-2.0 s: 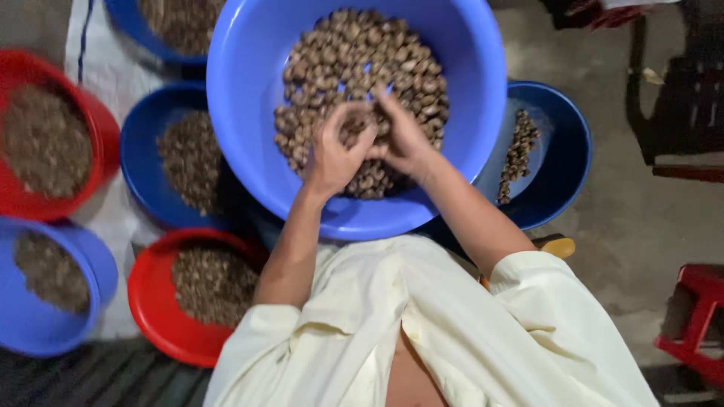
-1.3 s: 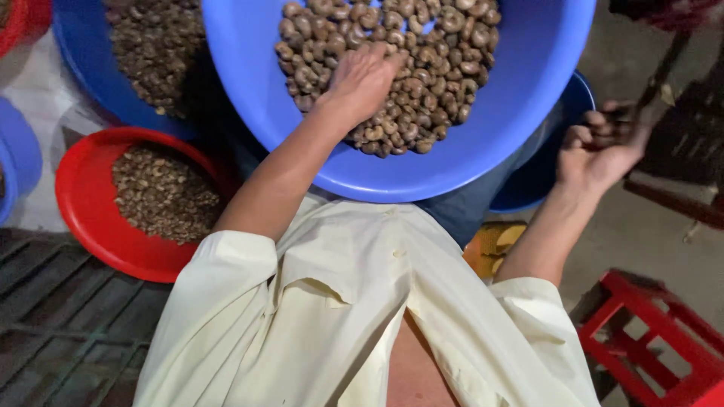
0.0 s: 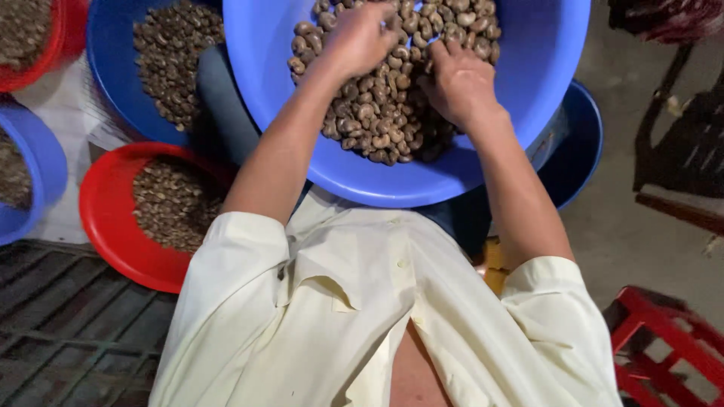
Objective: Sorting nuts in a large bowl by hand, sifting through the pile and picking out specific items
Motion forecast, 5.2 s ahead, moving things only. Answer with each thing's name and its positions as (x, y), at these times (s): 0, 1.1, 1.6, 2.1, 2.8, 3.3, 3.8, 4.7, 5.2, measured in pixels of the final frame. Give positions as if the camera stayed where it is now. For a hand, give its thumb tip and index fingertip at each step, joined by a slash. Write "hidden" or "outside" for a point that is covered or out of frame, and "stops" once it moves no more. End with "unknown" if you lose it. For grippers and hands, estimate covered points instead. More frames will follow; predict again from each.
handful of cashew nuts: hidden hidden (452, 59) (451, 57) (448, 53) (452, 54) (455, 55) (510, 69) (561, 160)
left hand: (398, 34)/(401, 18) (386, 23)/(386, 31) (407, 63)/(396, 61) (388, 6)/(384, 12) (374, 51)/(384, 38) (387, 50)/(383, 41) (400, 42)/(385, 51) (408, 51)/(405, 45) (406, 69)/(421, 58)
right hand: (429, 77)/(435, 55) (417, 56)/(429, 51) (462, 3)/(457, 32) (402, 52)/(423, 47) (463, 10)/(443, 21) (402, 51)/(419, 37) (468, 26)/(450, 28) (554, 37)/(519, 43) (587, 145)/(572, 139)

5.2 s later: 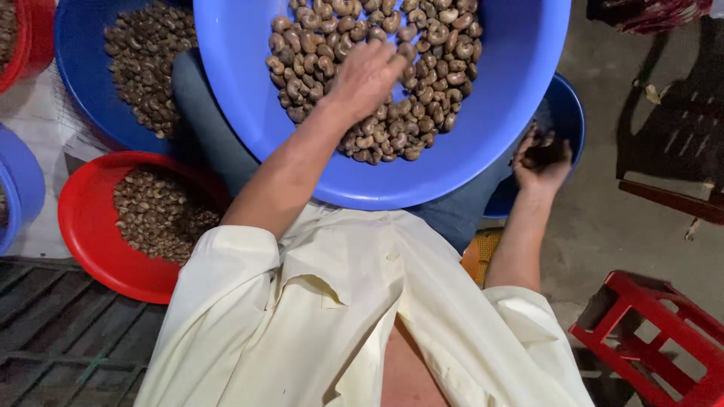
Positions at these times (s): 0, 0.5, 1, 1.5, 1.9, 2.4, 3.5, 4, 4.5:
left hand: (387, 70)/(401, 59) (372, 49)/(383, 50) (360, 85)/(371, 60) (377, 38)/(373, 38) (364, 15)/(383, 13) (364, 45)/(363, 47) (364, 66)/(372, 56) (381, 50)/(372, 52) (376, 20)/(367, 31)
right hand: (567, 139)/(553, 134) (575, 128)/(577, 116) (415, 74)/(415, 47) (396, 73)/(400, 56) (423, 33)/(428, 52) (393, 63)/(397, 55) (383, 75)/(400, 59) (426, 28)/(420, 47) (393, 73)/(400, 59)

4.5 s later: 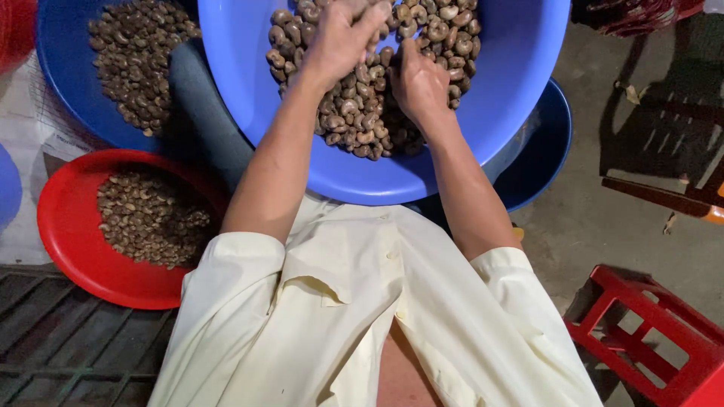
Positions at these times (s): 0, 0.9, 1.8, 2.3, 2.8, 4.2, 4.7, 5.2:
handful of cashew nuts: (434, 64) (438, 58) (413, 66) (398, 70) (562, 86) hidden hidden hidden
left hand: (387, 9)/(376, 21) (384, 11)/(382, 25) (377, 1)/(373, 8) (399, 19)/(417, 21) (408, 89)/(405, 74) (368, 11)/(372, 4) (370, 68)/(374, 56) (387, 64)/(381, 60)
right hand: (397, 66)/(405, 52) (444, 21)/(433, 29) (379, 48)/(393, 46) (414, 24)/(384, 32) (612, 58)/(578, 55) (582, 80)/(591, 64) (391, 76)/(402, 58) (417, 41)/(426, 54)

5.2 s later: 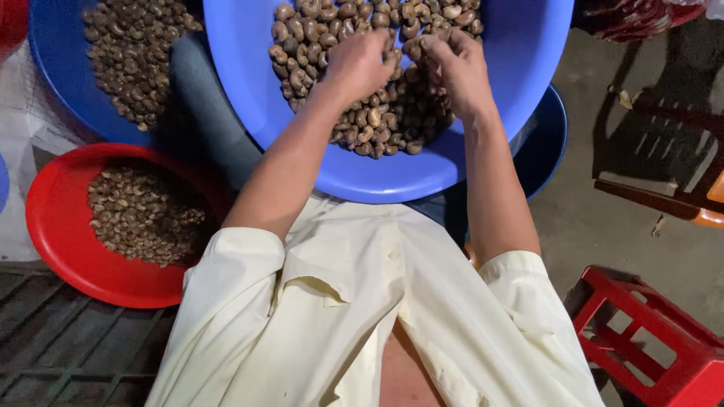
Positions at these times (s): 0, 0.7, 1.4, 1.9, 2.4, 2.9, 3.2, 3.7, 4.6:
handful of cashew nuts: (436, 70) hidden hidden hidden (465, 63) hidden hidden hidden (432, 71)
left hand: (393, 62)/(386, 57) (391, 3)/(392, 10) (375, 74)/(374, 88) (372, 74)/(373, 89) (396, 20)/(395, 31) (393, 4)/(388, 27) (385, 39)/(385, 44) (372, 63)/(370, 51) (363, 68)/(372, 74)
right hand: (425, 39)/(433, 52) (393, 75)/(400, 66) (413, 51)/(417, 58) (394, 79)/(410, 76) (477, 42)/(455, 37) (391, 69)/(396, 62) (390, 82)/(385, 55) (392, 87)/(394, 67) (440, 27)/(439, 50)

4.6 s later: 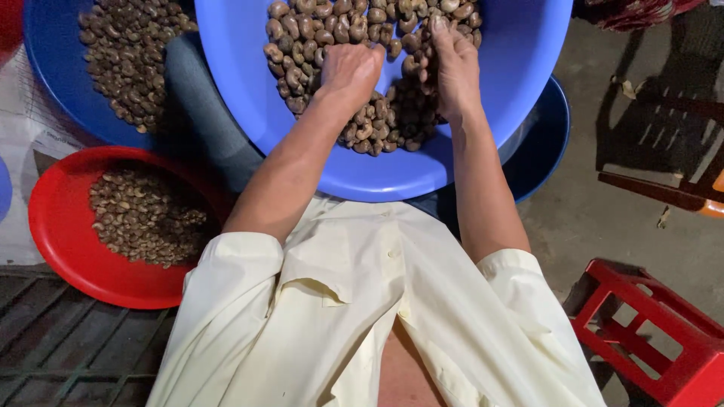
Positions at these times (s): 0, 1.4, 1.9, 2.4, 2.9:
handful of cashew nuts: (428, 66) (422, 83) (415, 77) (409, 72) (402, 66)
left hand: (358, 64)/(367, 71) (372, 57)/(386, 42) (383, 55)/(377, 40) (394, 1)/(393, 10) (413, 12)/(425, 14)
right hand: (434, 20)/(433, 44) (403, 60)/(413, 62) (404, 34)/(417, 42) (387, 70)/(398, 55) (416, 27)/(382, 52)

